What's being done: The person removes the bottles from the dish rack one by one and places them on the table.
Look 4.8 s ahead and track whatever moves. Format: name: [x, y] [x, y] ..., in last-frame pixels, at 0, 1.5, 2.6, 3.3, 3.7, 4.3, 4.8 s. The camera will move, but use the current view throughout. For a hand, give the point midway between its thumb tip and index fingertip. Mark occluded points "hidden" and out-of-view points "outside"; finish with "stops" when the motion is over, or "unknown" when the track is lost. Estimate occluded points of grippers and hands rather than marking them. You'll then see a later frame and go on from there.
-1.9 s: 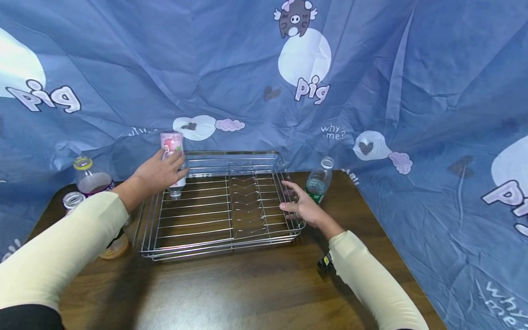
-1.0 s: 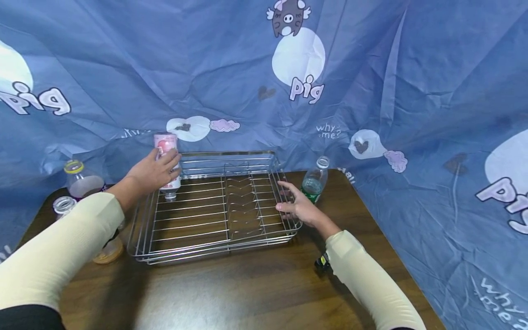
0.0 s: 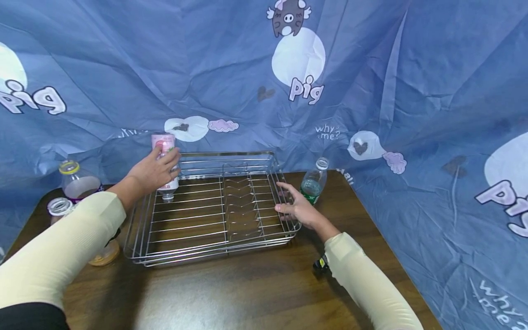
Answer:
clear plastic bottle with pink and white label: [166, 166] [165, 165] [166, 165] [171, 172] [181, 177] [185, 182] [194, 187]
left hand: [172, 171] [173, 174] [174, 174] [181, 178] [191, 183] [196, 188] [202, 188]

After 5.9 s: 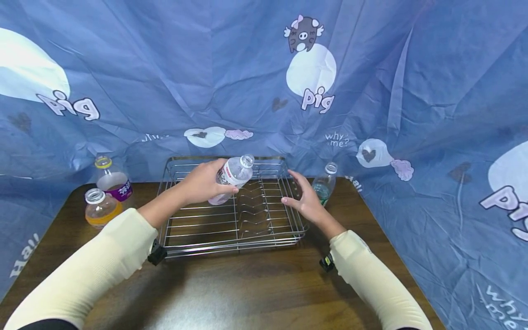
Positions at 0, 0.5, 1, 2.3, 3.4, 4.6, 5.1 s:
clear plastic bottle with pink and white label: [230, 179] [236, 181] [241, 179] [252, 192] [255, 197] [278, 180] [288, 175]
left hand: [235, 177] [240, 177] [243, 173] [250, 182] [244, 188] [203, 191] [196, 193]
right hand: [282, 184] [275, 184] [270, 186] [255, 187] [254, 192] [275, 178] [284, 174]

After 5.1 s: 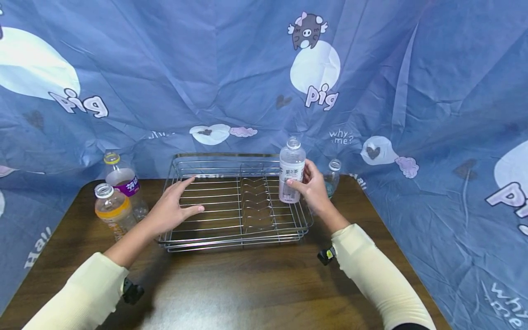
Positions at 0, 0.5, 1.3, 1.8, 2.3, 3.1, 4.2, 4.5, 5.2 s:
clear plastic bottle with pink and white label: [291, 172] [298, 170] [314, 175] [320, 177] [329, 181] [342, 189] [338, 206] stops
left hand: [201, 189] [193, 190] [177, 183] [173, 184] [173, 186] [177, 190] [174, 190] [173, 194] [169, 198]
right hand: [288, 171] [295, 169] [309, 173] [315, 176] [323, 181] [337, 188] [333, 204] stops

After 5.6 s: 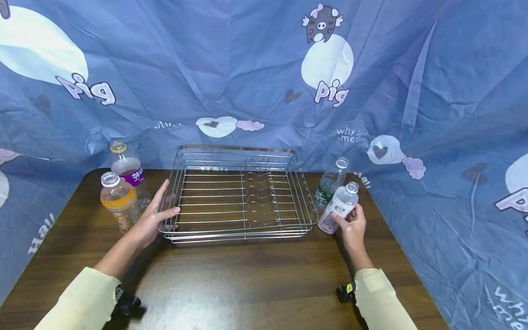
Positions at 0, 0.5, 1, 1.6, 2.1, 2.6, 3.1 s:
right hand: [333, 205] [333, 206] [343, 198] [345, 183] [339, 180] [335, 178] [319, 182]

